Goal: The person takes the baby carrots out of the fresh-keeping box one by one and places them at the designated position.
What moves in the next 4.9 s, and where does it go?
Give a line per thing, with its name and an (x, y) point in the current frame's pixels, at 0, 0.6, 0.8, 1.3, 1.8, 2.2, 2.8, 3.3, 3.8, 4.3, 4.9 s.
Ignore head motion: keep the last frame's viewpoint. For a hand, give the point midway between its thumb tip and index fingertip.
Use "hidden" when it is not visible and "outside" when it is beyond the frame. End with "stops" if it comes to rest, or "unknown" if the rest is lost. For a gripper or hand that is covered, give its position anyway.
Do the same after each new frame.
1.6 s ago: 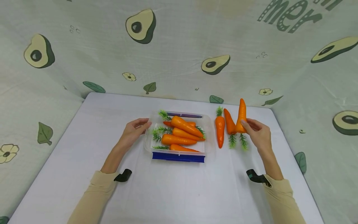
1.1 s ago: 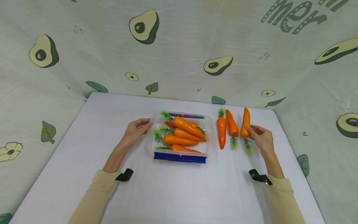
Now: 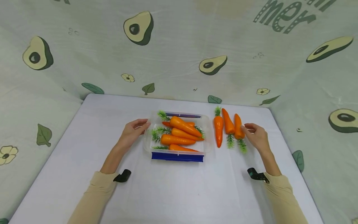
orange toy carrot with green leaves: (184, 126) (184, 126) (184, 126) (184, 126) (184, 126) (183, 125) (184, 125) (192, 118) (211, 112) (230, 115) (248, 122)
right hand: (247, 126) (232, 122) (223, 121) (199, 122) (186, 125) (185, 127) (187, 128) (195, 121) (214, 114) (234, 115) (253, 123)

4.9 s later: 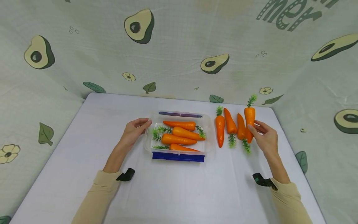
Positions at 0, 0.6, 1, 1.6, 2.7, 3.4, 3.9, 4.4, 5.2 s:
orange toy carrot with green leaves: (250, 123) (254, 132) stops
right hand: (255, 123) (260, 133) (258, 135) (258, 133) (233, 123) (210, 123) (194, 125) (176, 131) (165, 140)

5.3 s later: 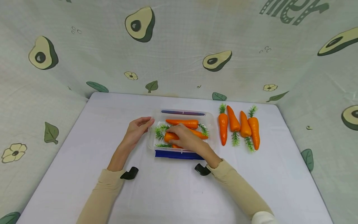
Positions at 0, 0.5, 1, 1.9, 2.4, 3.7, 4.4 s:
orange toy carrot with green leaves: (175, 138) (173, 137) (180, 135) (195, 131) (208, 119) (237, 135) (230, 147)
right hand: (167, 138) (165, 138) (172, 134) (191, 126) (211, 111) (245, 123) (233, 135)

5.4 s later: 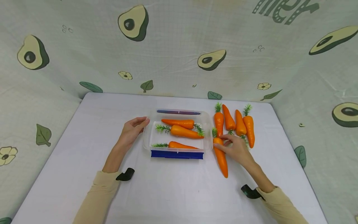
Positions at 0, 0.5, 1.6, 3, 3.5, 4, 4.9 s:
orange toy carrot with green leaves: (181, 146) (181, 146) (181, 146) (181, 146) (178, 145) (179, 144) (191, 131)
right hand: (220, 143) (219, 144) (208, 127) (176, 141) (176, 146) (177, 144) (186, 124)

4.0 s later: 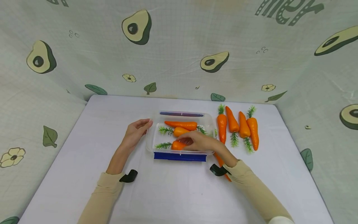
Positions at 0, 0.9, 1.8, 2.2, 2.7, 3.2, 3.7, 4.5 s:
orange toy carrot with green leaves: (182, 146) (193, 133) (215, 126) (226, 132) (234, 138) (234, 148) (234, 153) (231, 154)
right hand: (179, 146) (189, 126) (217, 116) (230, 121) (238, 129) (238, 139) (236, 144) (236, 142)

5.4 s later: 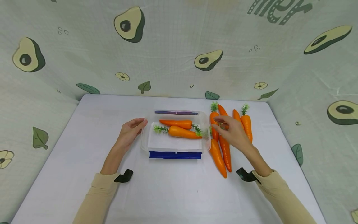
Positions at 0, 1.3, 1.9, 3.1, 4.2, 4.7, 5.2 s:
orange toy carrot with green leaves: (183, 133) (183, 133) (181, 132) (182, 130) (199, 119) (215, 122) (229, 128)
right hand: (216, 124) (180, 128) (181, 133) (183, 132) (202, 118) (219, 121) (234, 128)

